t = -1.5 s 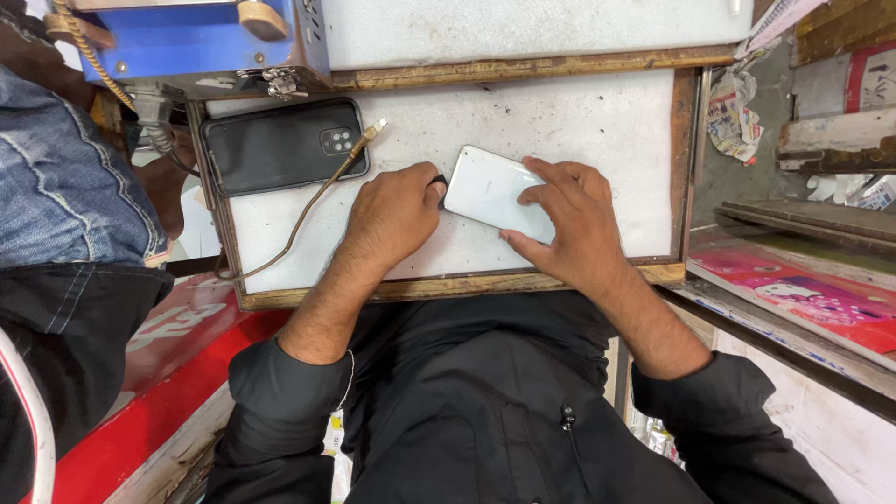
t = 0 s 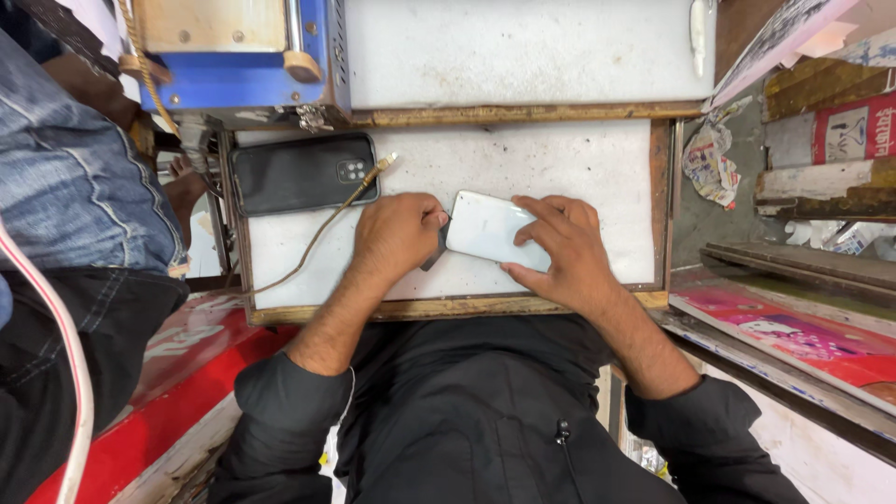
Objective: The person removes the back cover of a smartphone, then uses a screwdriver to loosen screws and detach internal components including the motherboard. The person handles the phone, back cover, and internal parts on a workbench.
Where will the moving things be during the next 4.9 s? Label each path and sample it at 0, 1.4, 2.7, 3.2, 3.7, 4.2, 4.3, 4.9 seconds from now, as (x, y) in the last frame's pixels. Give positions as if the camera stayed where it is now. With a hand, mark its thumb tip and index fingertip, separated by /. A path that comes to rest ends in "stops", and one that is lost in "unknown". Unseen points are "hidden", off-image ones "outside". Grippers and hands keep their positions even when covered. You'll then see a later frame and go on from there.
thin black pry card: (437, 246) (447, 265) (453, 215) (473, 206) (461, 211) (450, 217) (443, 216) (461, 208)
left hand: (443, 214)/(439, 219) (443, 236)/(433, 247) (449, 209)/(447, 204) (469, 200)/(465, 192) (460, 213)/(454, 206) (461, 227)/(460, 213) (461, 218)/(460, 211) (471, 206)/(467, 196)
right hand: (508, 269)/(521, 243) (502, 264)/(518, 235) (477, 241)/(531, 188) (483, 241)/(551, 193) (477, 244)/(539, 194) (476, 247)/(529, 199) (476, 244)/(531, 196) (479, 242)/(538, 199)

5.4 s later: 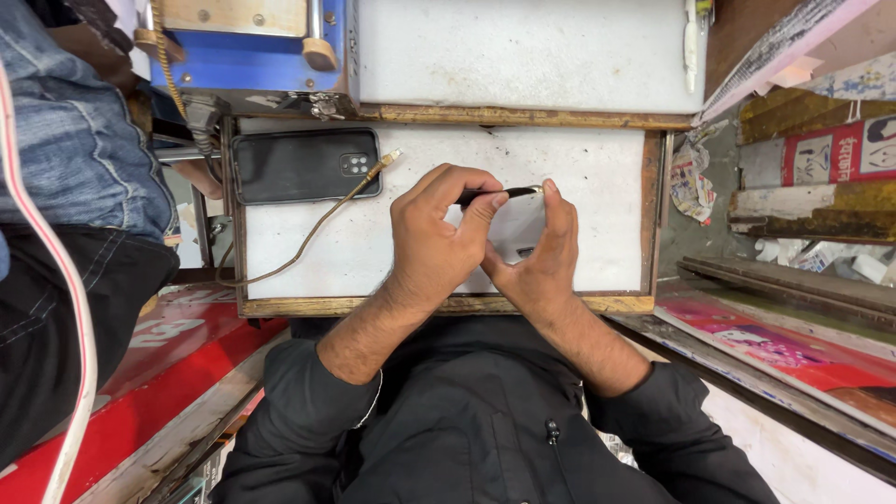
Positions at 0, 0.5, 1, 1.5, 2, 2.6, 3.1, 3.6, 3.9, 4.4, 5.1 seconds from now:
smartphone body: (515, 224) (454, 235) (493, 222) (507, 223) (484, 213) (519, 179) (521, 195) (520, 199) (520, 202) stops
phone back cover: (515, 228) (455, 238) (493, 230) (506, 230) (484, 215) (519, 186) (521, 198) (524, 212) (526, 217) (525, 222) (535, 237)
thin black pry card: (493, 195) (409, 204) (462, 216) (434, 217) (408, 217) (480, 180) (484, 224) (476, 235) stops
left hand: (501, 191)/(493, 185) (414, 205)/(408, 191) (455, 218)/(460, 213) (484, 225)/(503, 216) (430, 214)/(419, 200) (493, 178)/(490, 162) (482, 231)/(474, 222) (468, 247)/(464, 237) (472, 248)/(468, 236) (469, 254)/(464, 250) (469, 249)/(464, 245)
right hand: (482, 237)/(550, 188) (481, 262)/(490, 190) (515, 237)/(526, 182) (517, 242)/(523, 185) (486, 249)/(489, 183) (477, 191)/(518, 140) (498, 215)/(532, 196) (513, 226)/(533, 200) (517, 234)/(534, 202) (519, 241)/(529, 205) (528, 262)/(533, 207)

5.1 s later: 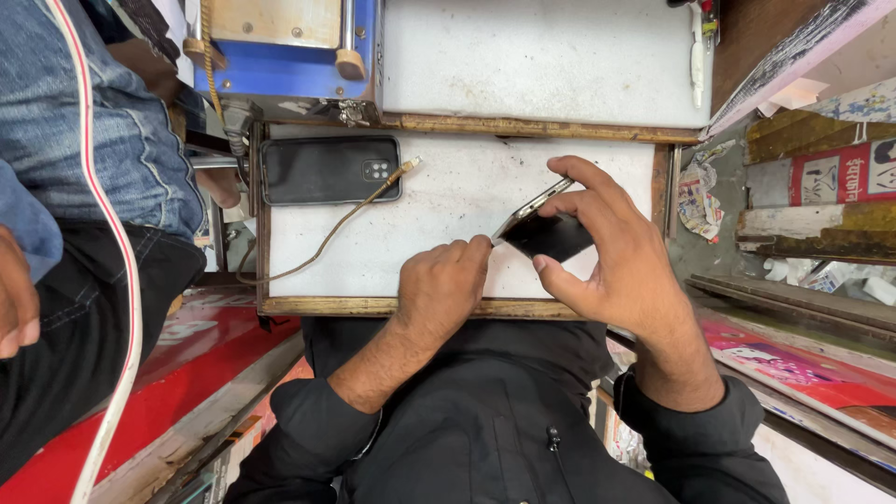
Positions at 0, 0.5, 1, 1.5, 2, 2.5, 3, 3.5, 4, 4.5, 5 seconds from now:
smartphone body: (536, 209) (534, 206) (536, 209) (538, 208) (565, 191) (589, 175) (527, 211) (525, 223) (529, 223) (526, 226) (514, 237)
phone back cover: (550, 237) (549, 239) (552, 244) (554, 251) (585, 246) (579, 263) (451, 239) (422, 229) (397, 225) (384, 218) (501, 162)
thin black pry card: (494, 241) (491, 237) (494, 244) (487, 244) (498, 240) (460, 223) (421, 204) (369, 175) (313, 209) (340, 267) hidden
left hand: (482, 250)/(478, 246) (477, 258)/(470, 256) (487, 258)/(478, 257) (479, 255)/(467, 259) (492, 250)/(489, 237) (534, 257)/(542, 244) (425, 219)/(438, 209) (378, 185)/(390, 175) (335, 224)/(345, 209) (335, 226)/(345, 227) (461, 164)/(471, 173)
right hand: (543, 262)/(549, 208) (541, 271)/(545, 210) (549, 277)/(551, 209) (555, 287)/(549, 208) (594, 270)/(601, 175) (651, 182)/(668, 163) (588, 218)/(594, 172) (598, 241)/(599, 198) (545, 257)/(548, 209) (534, 264)/(548, 201) (539, 255)/(565, 200)

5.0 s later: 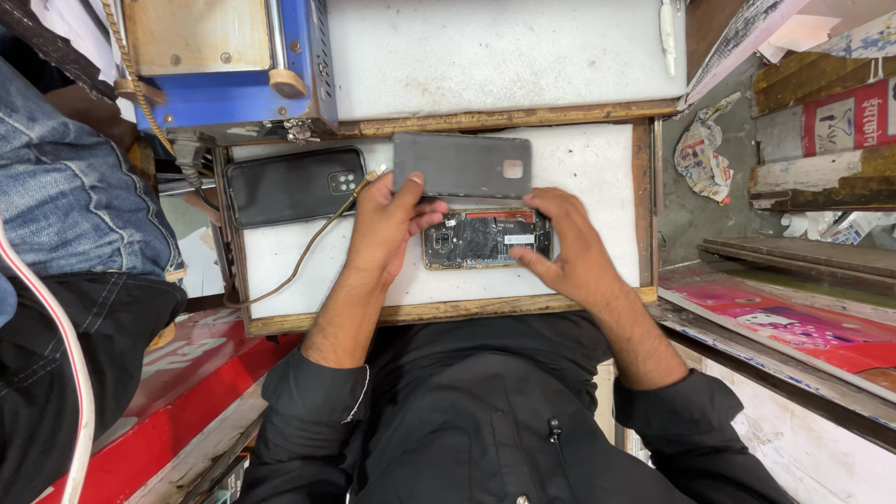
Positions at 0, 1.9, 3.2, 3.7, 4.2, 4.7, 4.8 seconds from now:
phone back cover: (462, 165) (508, 163) stops
red-handled screwdriver: hidden hidden outside (492, 246) (390, 230) (447, 211) (449, 212)
left hand: (419, 173)/(433, 181) (443, 257)/(441, 227) (435, 256)/(434, 232) (449, 296)/(443, 260) (396, 226)/(365, 197) (461, 214)/(439, 184) (462, 215)/(446, 186)
right hand: (509, 255)/(527, 197) (726, 1)/outside (614, 18)/(663, 34) (508, 247)/(510, 229) (498, 266)/(498, 223) stops

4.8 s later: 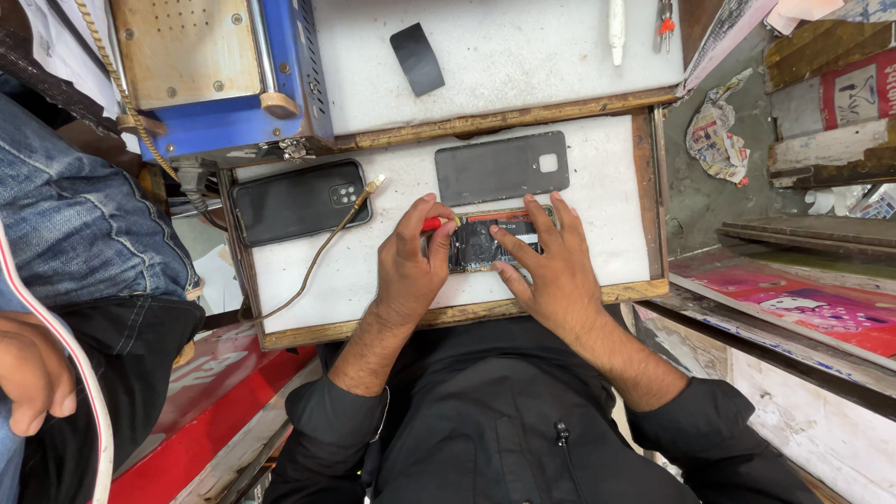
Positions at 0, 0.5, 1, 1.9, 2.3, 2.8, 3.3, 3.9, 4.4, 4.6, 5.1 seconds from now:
red-handled screwdriver: (440, 223) (455, 221) (469, 220) hidden hidden hidden (431, 207) (403, 220) (400, 221) hidden hidden
left hand: (455, 224)/(434, 197) (476, 221)/(481, 195) (473, 215)/(467, 199) (469, 217)/(460, 199) (457, 221)/(458, 202) (463, 224)/(459, 201) (454, 208)/(429, 178) (423, 219)/(395, 194) (417, 224)/(398, 197) (420, 232)/(422, 205) (421, 221)/(421, 193)
right hand: (498, 267)/(494, 230) (499, 278)/(493, 254) (502, 274)/(494, 253) (478, 245)/(477, 228) (469, 230)/(473, 219) (469, 232)/(472, 220) (471, 229)/(471, 213) (493, 210)/(488, 200) (484, 256)/(479, 241) stops

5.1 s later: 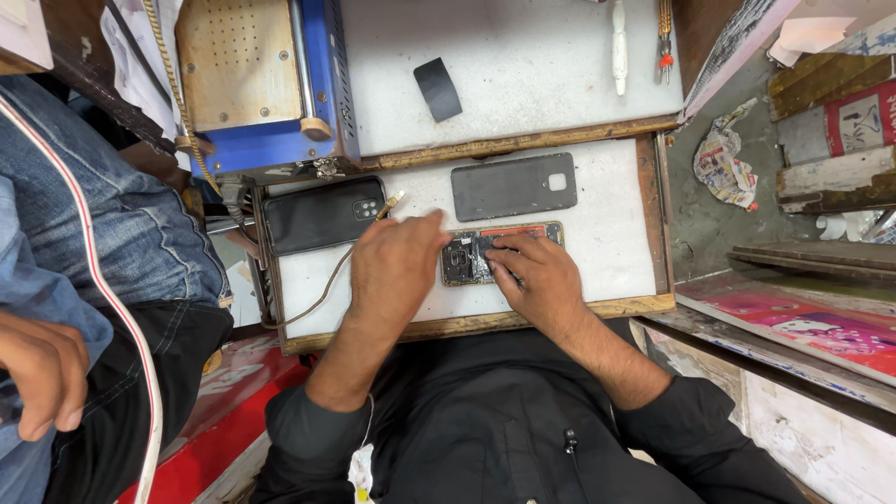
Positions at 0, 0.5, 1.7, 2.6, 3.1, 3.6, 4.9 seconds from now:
left hand: (437, 236)/(438, 210) (438, 236)/(438, 211) (445, 239)/(443, 217) (421, 238)/(400, 228) (417, 249)/(394, 236) (427, 252)/(406, 238) (439, 254)/(442, 240)
right hand: (496, 266)/(493, 254) (498, 265)/(493, 254) (485, 255)/(480, 242) (454, 245)/(447, 236) (452, 246)/(446, 241) (445, 237)/(444, 234) (523, 191)/(515, 183)

